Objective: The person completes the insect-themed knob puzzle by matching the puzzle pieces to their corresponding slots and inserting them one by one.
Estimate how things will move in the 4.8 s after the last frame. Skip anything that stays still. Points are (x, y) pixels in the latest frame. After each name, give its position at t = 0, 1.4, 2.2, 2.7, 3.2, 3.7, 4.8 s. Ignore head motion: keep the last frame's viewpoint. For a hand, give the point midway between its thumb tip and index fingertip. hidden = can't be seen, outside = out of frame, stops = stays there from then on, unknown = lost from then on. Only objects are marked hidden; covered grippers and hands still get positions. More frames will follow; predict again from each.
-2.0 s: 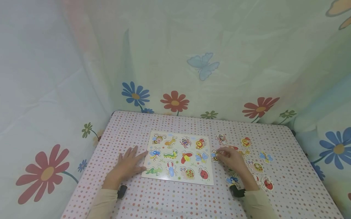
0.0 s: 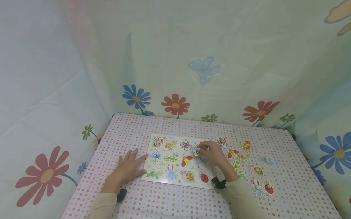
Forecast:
striped bee puzzle piece: (196, 150) (156, 141) stops
right hand: (206, 149) (166, 139) (164, 141) (164, 141) (175, 140) (192, 142) (243, 147)

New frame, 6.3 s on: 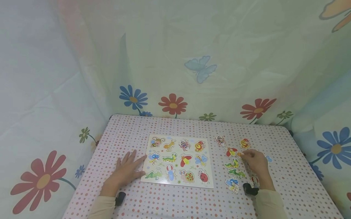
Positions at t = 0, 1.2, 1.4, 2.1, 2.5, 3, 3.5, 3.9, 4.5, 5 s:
orange ant puzzle piece: (241, 155) (225, 150) (219, 148) (190, 143) (175, 143) (168, 146) stops
right hand: (251, 155) (235, 149) (228, 147) (198, 141) (184, 141) (175, 143) (175, 145) (175, 145) (176, 144) (189, 141)

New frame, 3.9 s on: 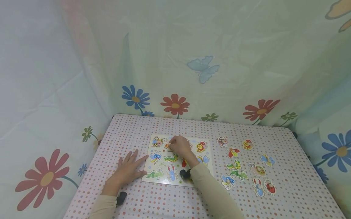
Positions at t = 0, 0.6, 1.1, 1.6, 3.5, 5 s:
striped spider puzzle piece: (223, 142) (223, 142) (223, 142) (223, 142) (222, 142) (189, 141)
right hand: (177, 145) (177, 145) (191, 141) (211, 142) (231, 138) (200, 137)

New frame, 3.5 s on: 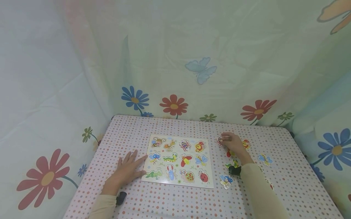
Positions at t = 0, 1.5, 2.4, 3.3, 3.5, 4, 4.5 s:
striped spider puzzle piece: (220, 142) (188, 141) (184, 145) stops
right hand: (229, 138) (198, 137) (192, 142) (192, 141) (196, 139) (204, 138) (213, 138)

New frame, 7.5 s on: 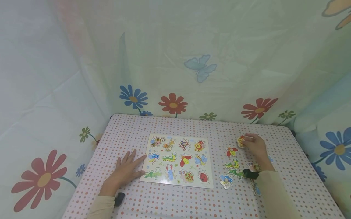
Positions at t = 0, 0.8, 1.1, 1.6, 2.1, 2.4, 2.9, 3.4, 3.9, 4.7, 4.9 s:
round red and yellow bug puzzle piece: (242, 142) (218, 138) (209, 138) (201, 141) (199, 143) stops
right hand: (252, 137) (226, 134) (217, 134) (209, 136) (208, 140) (207, 141) (207, 142) (207, 143) (207, 142) (227, 145) (229, 148)

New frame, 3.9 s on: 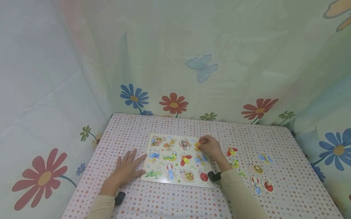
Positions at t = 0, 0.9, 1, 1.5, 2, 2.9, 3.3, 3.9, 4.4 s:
blue fly puzzle piece: (226, 181) (226, 181) (226, 181) (226, 181) (226, 181) (226, 180) (224, 176) (207, 166) (189, 158)
right hand: (208, 142) (227, 144) (230, 148) (233, 164) (234, 171) (232, 176) (230, 172) (214, 164) (195, 154)

